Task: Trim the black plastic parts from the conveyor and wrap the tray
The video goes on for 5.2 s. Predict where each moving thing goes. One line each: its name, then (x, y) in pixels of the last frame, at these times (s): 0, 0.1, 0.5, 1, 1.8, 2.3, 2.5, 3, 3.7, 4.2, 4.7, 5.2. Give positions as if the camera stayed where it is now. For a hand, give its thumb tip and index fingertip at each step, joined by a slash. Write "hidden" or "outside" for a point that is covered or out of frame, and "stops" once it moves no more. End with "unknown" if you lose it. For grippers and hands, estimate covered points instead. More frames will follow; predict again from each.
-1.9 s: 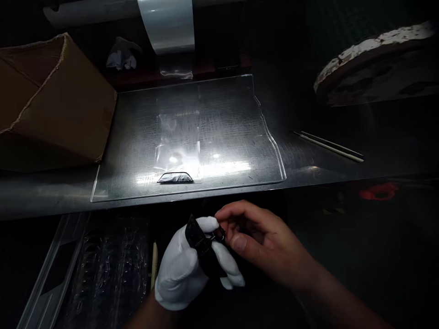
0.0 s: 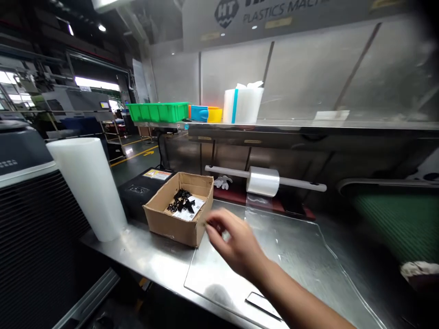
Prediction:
right hand: (210, 229)/(206, 227) (199, 211)/(193, 200) (377, 322)/(361, 318) outside outside outside outside outside outside outside outside outside

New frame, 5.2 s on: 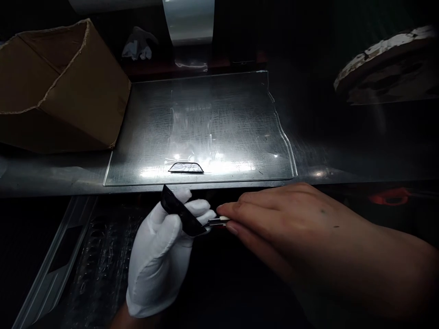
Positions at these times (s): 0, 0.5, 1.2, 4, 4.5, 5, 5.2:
black trapezoid plastic part: (182, 212) (181, 213) (183, 221) (254, 226) (214, 235) (216, 240) (209, 232)
cream utility knife: (221, 220) (218, 222) (229, 225) (350, 147) stops
left hand: (176, 209)/(183, 192) (174, 211)/(179, 193) (181, 223)/(183, 199) (257, 234)/(257, 213) (220, 254)/(219, 213) (239, 261)/(231, 221) (194, 244)/(218, 207)
right hand: (233, 228)/(227, 233) (235, 228)/(235, 235) (244, 235)/(234, 235) (438, 223)/(425, 216) (328, 193)/(328, 193) (290, 205)/(283, 200) (266, 211)/(263, 214)

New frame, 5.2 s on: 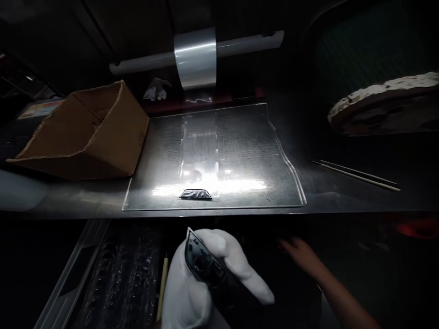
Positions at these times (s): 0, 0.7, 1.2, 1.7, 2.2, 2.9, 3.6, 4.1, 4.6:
black trapezoid plastic part: (213, 271) (241, 284) (243, 287) (243, 291) (244, 290) (238, 270) (219, 232) (215, 222) (213, 207)
left hand: (201, 283)/(221, 247) (264, 282)/(257, 279) (260, 297)/(265, 307) (266, 308)/(269, 302) (278, 307)/outside (241, 252)/(252, 252) (202, 218)/(226, 211) (179, 223)/(215, 204) (168, 254)/(186, 208)
right hand: (280, 237)/(276, 240) (279, 268)/(279, 271) (252, 270)/(253, 271) (272, 259)/(283, 264) (248, 262)/(267, 255) (260, 232)/(273, 240) (249, 243)/(241, 237) (223, 247)/(218, 237) (213, 216)/(213, 223)

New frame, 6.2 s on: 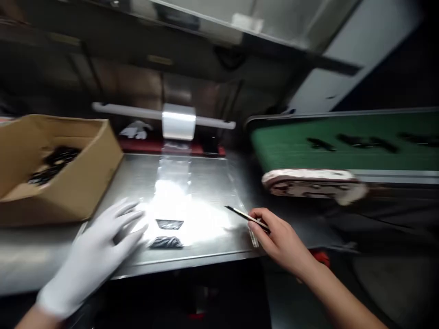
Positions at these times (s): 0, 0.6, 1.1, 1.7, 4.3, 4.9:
cream utility knife: (248, 218) (162, 233) (266, 223) (275, 222) stops
left hand: (141, 235)/(143, 214) (146, 234)/(148, 235) (149, 240)/(154, 230) (161, 246)/(169, 250) outside/(32, 325) (167, 225)/(181, 224)
right hand: (248, 222)/(244, 218) (171, 231)/(163, 228) (274, 231)/(264, 221) (193, 234)/(181, 234) (185, 328)/(180, 328) (203, 320)/(197, 322)

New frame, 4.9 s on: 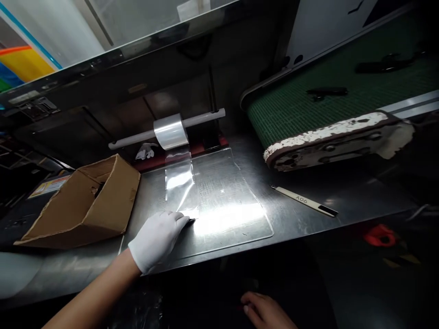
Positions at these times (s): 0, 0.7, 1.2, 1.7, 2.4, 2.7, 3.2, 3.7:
black trapezoid plastic part: (188, 221) hidden hidden (182, 229) stops
black trapezoid plastic part: (328, 91) (328, 91) (280, 151) (212, 237) (211, 282) (213, 285) (218, 292) (211, 303)
small black plastic sprue: hidden hidden hidden (226, 239) (221, 277) (228, 278) (226, 285) (219, 288)
right hand: (245, 305)/(240, 306) (287, 266)/(282, 253) (305, 101)/(310, 91) (240, 244)/(228, 246) (230, 286)/(223, 279) (232, 288)/(226, 267) (231, 296)/(224, 286) (231, 305)/(217, 299)

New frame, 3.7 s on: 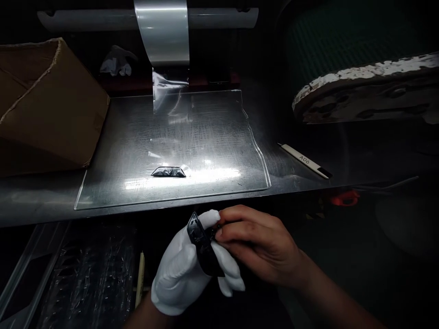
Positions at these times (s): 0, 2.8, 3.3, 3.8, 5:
black trapezoid plastic part: (204, 245) hidden hidden (189, 224) (178, 243)
cream utility knife: (305, 160) (305, 160) (305, 160) (275, 157) (196, 237)
small black plastic sprue: (215, 231) (181, 194) hidden hidden hidden
right hand: (226, 245)/(215, 242) (141, 180)/(142, 191) (178, 166)/(171, 165) (280, 164)/(267, 154) (208, 240)/(186, 230)

